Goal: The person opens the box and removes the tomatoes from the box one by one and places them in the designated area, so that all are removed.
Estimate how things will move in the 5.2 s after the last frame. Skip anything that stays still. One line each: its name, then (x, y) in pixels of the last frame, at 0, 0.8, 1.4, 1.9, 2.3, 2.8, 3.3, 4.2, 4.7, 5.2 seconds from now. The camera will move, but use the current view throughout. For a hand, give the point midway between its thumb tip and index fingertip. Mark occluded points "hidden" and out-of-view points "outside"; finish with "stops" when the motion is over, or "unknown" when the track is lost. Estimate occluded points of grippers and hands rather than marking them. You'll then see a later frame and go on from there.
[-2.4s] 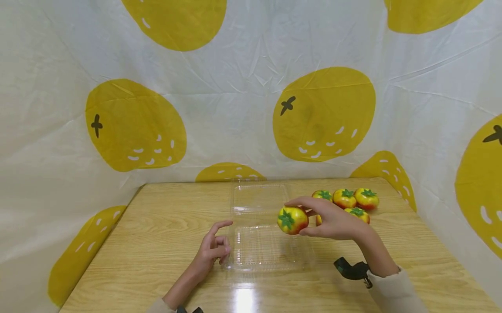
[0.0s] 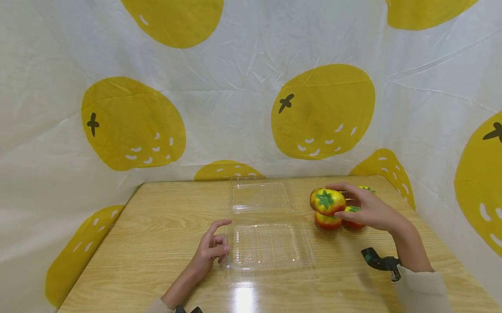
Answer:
yellow-red tomato with green stem: (329, 202) (347, 198) (363, 196) (374, 199) (380, 201) (383, 204) (384, 209) (382, 214) stops
right hand: (336, 203) (354, 197) (371, 196) (383, 198) (389, 199) (392, 203) (391, 208) (389, 213) (390, 214) (391, 216)

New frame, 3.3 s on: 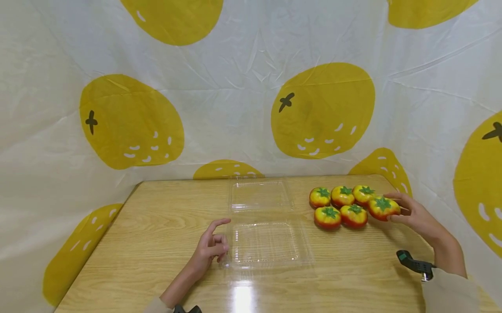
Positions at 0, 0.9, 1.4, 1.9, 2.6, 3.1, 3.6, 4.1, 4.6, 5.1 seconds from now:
right hand: (391, 207) (388, 212) (389, 213) (390, 216) (389, 214) (390, 213) (394, 204) (388, 191) (368, 188) (349, 194)

